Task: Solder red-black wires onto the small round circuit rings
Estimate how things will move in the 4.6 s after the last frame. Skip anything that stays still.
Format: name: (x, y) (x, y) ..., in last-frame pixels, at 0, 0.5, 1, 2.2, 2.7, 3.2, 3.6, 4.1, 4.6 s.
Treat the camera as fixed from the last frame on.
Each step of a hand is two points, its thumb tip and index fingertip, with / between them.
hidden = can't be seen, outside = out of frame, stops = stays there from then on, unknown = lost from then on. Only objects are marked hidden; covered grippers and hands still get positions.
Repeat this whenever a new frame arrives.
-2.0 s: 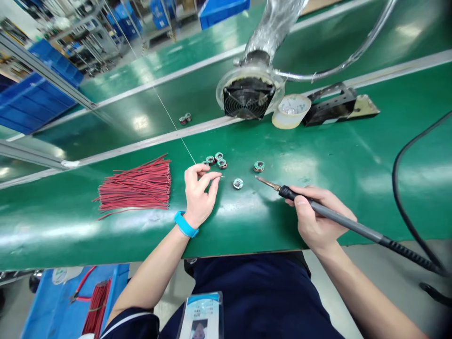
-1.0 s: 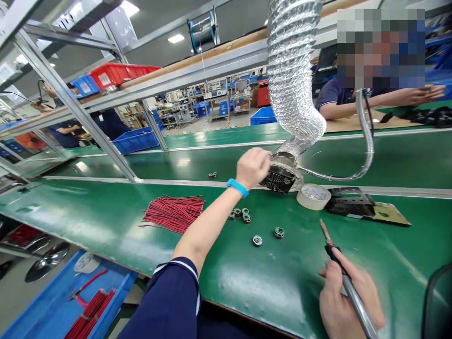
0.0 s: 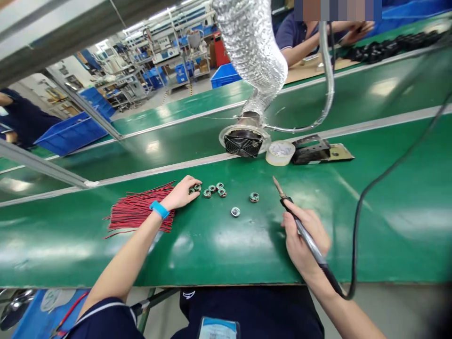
soldering iron: (300, 229) (315, 189) (304, 212) hidden (252, 235) (269, 250) (267, 248) (281, 258) (286, 260)
bundle of red-black wires: (138, 211) (138, 211) (141, 213) (144, 227) (141, 223) stops
single red-black wire: hidden hidden hidden hidden (197, 221) (204, 238) (203, 247) (210, 255) (210, 269)
small round circuit ring: (191, 190) (212, 200) (240, 214) hidden (243, 228) (251, 241) stops
small round circuit ring: (235, 212) (241, 206) (254, 208) stops
small round circuit ring: (222, 192) (239, 194) (265, 196) stops
small round circuit ring: (220, 186) (245, 184) (259, 187) stops
small round circuit ring: (208, 193) (233, 201) (257, 198) stops
small round circuit ring: (197, 187) (218, 192) (243, 196) stops
left hand: (200, 192)/(203, 183) (249, 214)/(243, 185) (198, 200)/(195, 191) (171, 214)/(172, 215) (216, 220)/(218, 221) (239, 238)/(241, 242) (239, 234)/(241, 239) (253, 252)/(252, 259) (256, 256)/(254, 261)
right hand: (287, 214)/(284, 202) (296, 173)/(289, 164) (284, 196)/(282, 180) unknown

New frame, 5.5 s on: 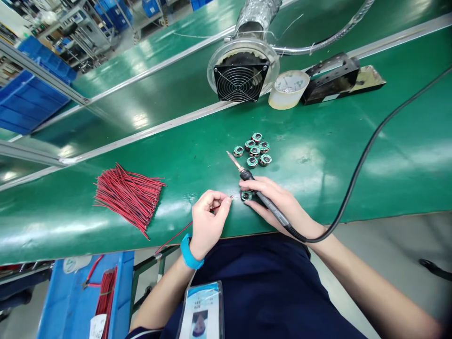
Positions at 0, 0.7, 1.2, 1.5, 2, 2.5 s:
soldering iron: (263, 198) (270, 200) (276, 200) (276, 199) (276, 200) (267, 203)
right hand: (249, 200)/(238, 186) (252, 201)/(247, 184) (255, 200)/(253, 184) (256, 200)/(252, 184) (255, 200)/(251, 185) (250, 202)/(242, 186)

